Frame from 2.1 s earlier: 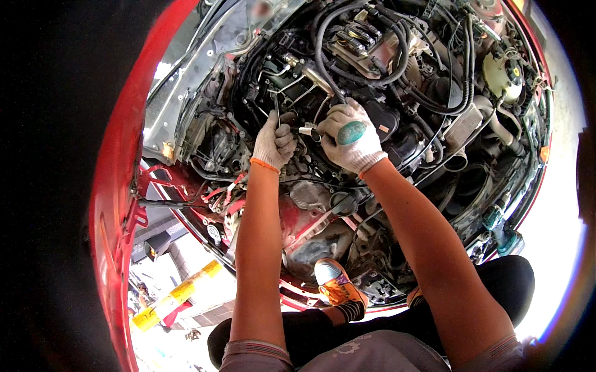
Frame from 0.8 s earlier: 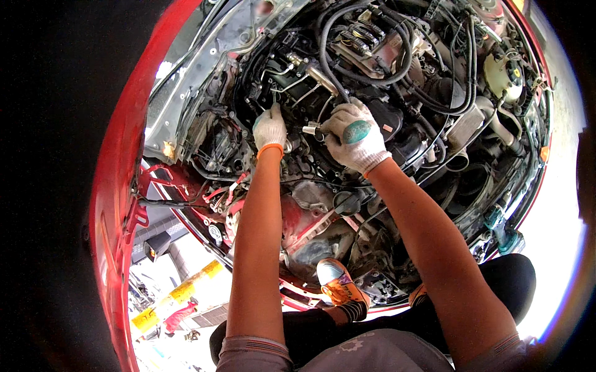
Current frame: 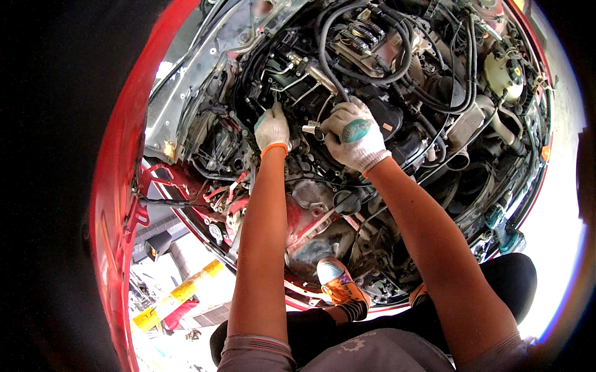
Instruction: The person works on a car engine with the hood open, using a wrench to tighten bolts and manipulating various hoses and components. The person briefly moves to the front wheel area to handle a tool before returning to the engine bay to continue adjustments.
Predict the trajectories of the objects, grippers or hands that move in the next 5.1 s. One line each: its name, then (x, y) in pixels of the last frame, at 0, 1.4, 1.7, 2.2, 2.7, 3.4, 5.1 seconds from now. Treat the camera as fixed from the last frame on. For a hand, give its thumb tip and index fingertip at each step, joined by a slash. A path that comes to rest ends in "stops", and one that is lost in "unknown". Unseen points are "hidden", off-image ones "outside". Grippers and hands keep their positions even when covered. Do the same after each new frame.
silver combination wrench: (276, 105) (253, 121) (261, 115) (267, 113) (267, 115) (248, 93) (252, 61)
left hand: (276, 102)/(274, 115) (264, 121)/(258, 118) (269, 112)/(259, 123) (272, 111)/(261, 115) (274, 110)/(264, 118) (265, 88)/(267, 93) (270, 68)/(267, 76)

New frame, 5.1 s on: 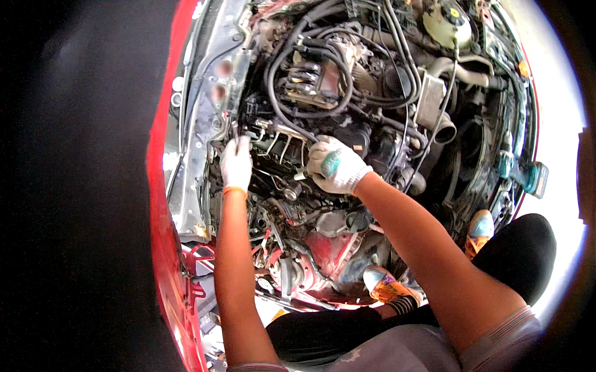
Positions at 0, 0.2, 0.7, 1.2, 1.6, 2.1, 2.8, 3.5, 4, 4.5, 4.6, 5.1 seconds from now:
silver combination wrench: (236, 136) (264, 186) (270, 202) (517, 87) (524, 229) (506, 206) (516, 203) stops
left hand: (250, 140)/(251, 146) (264, 188)/(268, 194) (260, 196)/(270, 188) (351, 160)/(344, 123) (341, 155)/(337, 122) (337, 153)/(331, 120) (337, 163)/(330, 137) (305, 270)/(300, 259) (319, 253)/(316, 243) (329, 252)/(327, 244) (331, 250)/(327, 241) (358, 247)/(350, 238)
right hand: (317, 175)/(316, 172) (315, 175)/(315, 171) (302, 187)/(304, 177) (518, 110)/(511, 99) (523, 237)/(515, 240) (503, 216)/(503, 211) unknown

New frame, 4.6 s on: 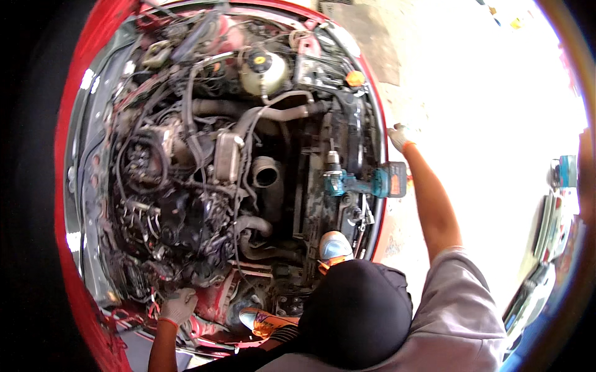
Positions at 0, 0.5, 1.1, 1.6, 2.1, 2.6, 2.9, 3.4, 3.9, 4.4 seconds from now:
left hand: (195, 296)/(193, 290) (201, 289)/(197, 283) outside (292, 367)/(293, 363) (437, 304)/(434, 303) (436, 315)/(429, 313) (456, 242)/(456, 240) (468, 215)/(470, 217) (453, 135)/(457, 138) (379, 95)/(378, 99)
right hand: (389, 128)/(396, 125) (368, 116)/(385, 114) (365, 126)/(384, 118) (360, 112)/(376, 111) (388, 150)/(386, 148) (477, 165)/(477, 167) (495, 166)/(494, 169) (487, 138)/(488, 139) (448, 52)/(445, 56) (449, 61)/(451, 65)

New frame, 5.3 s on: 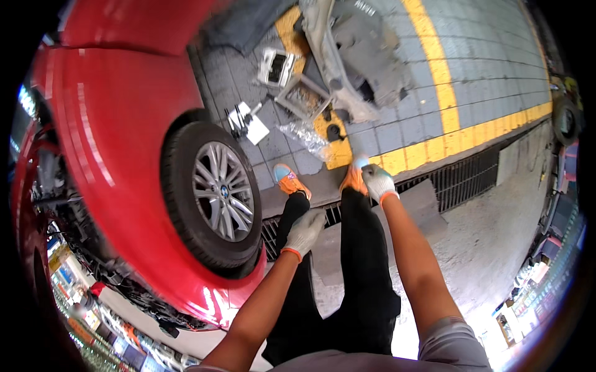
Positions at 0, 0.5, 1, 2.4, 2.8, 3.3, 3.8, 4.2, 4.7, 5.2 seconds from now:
round black plastic part: (334, 133) (334, 133) (279, 168) (255, 165) (255, 176) (248, 176) (246, 167) (271, 158) (270, 160) (295, 253)
pair of black and silver ignition coils: (264, 101) (264, 101) (264, 101) (254, 152) (249, 176) (245, 173) (251, 165) (278, 156) (279, 162) (299, 256)
pair of black and silver ignition coils: (237, 123) (237, 123) (237, 123) (237, 123) (232, 114) (239, 122) (246, 116) (343, 136) (337, 132) (414, 181)
left hand: (321, 217)/(322, 217) (328, 169)/(326, 171) (272, 160)/(273, 160) (247, 164)/(253, 152) (251, 178)/(255, 175) (247, 176)/(253, 177) (245, 168)/(253, 166) (271, 159)/(276, 159) (266, 166)/(274, 164) (290, 271)/(303, 256)
right hand: (364, 173)/(367, 169) (343, 139)/(351, 139) (285, 126)/(289, 117) (258, 147)/(253, 141) (231, 122)/(238, 109) (237, 122)/(235, 114) (248, 130)/(249, 111) (335, 133)/(342, 141) (333, 124)/(335, 131) (395, 175)/(410, 174)

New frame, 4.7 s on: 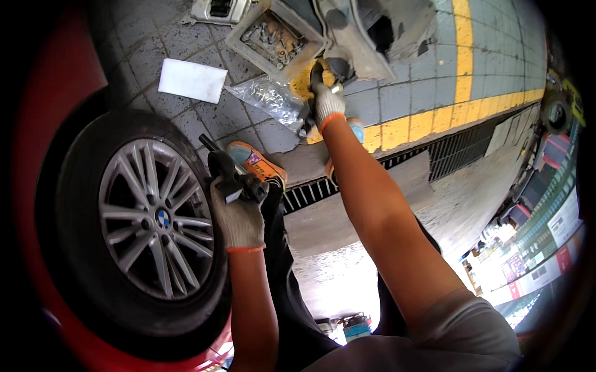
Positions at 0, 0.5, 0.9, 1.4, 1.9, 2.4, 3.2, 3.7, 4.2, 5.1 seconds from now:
round black plastic part: (221, 165) (293, 328) (310, 369) (320, 346) hidden hidden (201, 341) (165, 327) (138, 322) (97, 327)
pair of black and silver ignition coils: (236, 173) (304, 333) (314, 371) (323, 347) hidden hidden (203, 345) (168, 332) (141, 327) (97, 331)
pair of black and silver ignition coils: (319, 96) (470, 233) (469, 209) (342, 300) (251, 330) (224, 335) (197, 341) (181, 351) (181, 352) (87, 343)
left hand: (216, 182)/(229, 174) (295, 338)/(308, 321) (314, 371)/(313, 365) (322, 346)/(325, 345) (295, 341)/(303, 340) (254, 337)/(262, 338) (196, 339)/(201, 341) (163, 326)/(166, 329) (137, 322)/(140, 322) (95, 330)/(92, 320)
right hand: (310, 84)/(313, 91) (443, 217)/(454, 201) (458, 204)/(462, 196) (372, 294)/(375, 282) (251, 326)/(246, 316) (224, 330)/(223, 324) (192, 334)/(194, 330) (177, 344)/(179, 345) (178, 346)/(180, 345) (86, 331)/(88, 328)

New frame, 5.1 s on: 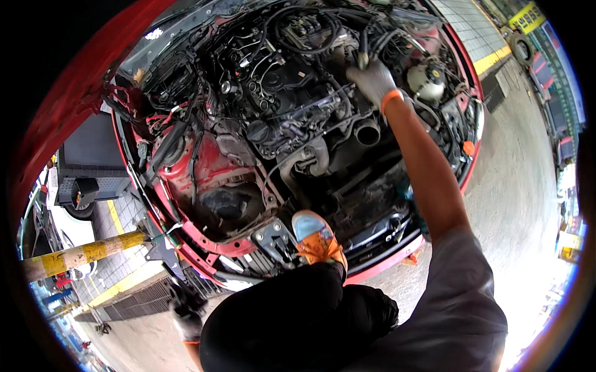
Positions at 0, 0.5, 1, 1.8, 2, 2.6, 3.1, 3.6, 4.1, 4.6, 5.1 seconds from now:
round black plastic part: (182, 298) (151, 263) (124, 185) (166, 138) (164, 139) (169, 144) (162, 137) (158, 134) (168, 128) (170, 128) (176, 121)
pair of black and silver ignition coils: (184, 296) (156, 229) (131, 136) (157, 112) (152, 111) (154, 106) (153, 98) stops
pair of black and silver ignition coils: (366, 61) (329, 45) (336, 47) stops
left hand: (173, 298)/(178, 283) (139, 254)/(158, 256) (113, 185)/(129, 181) (159, 138)/(160, 144) (162, 138)/(166, 141) (171, 153)/(167, 143) (159, 139)/(160, 133) (151, 138)/(157, 141) (165, 129)/(169, 129) (168, 128)/(171, 131) (173, 116)/(177, 122)
right hand: (352, 77)/(362, 76) (312, 55)/(328, 53) (316, 53)/(334, 54) (321, 53)/(336, 53) (323, 54)/(337, 55) (322, 51)/(333, 53) (326, 53)/(336, 54) (322, 52)/(333, 53) (325, 53)/(339, 53) stops

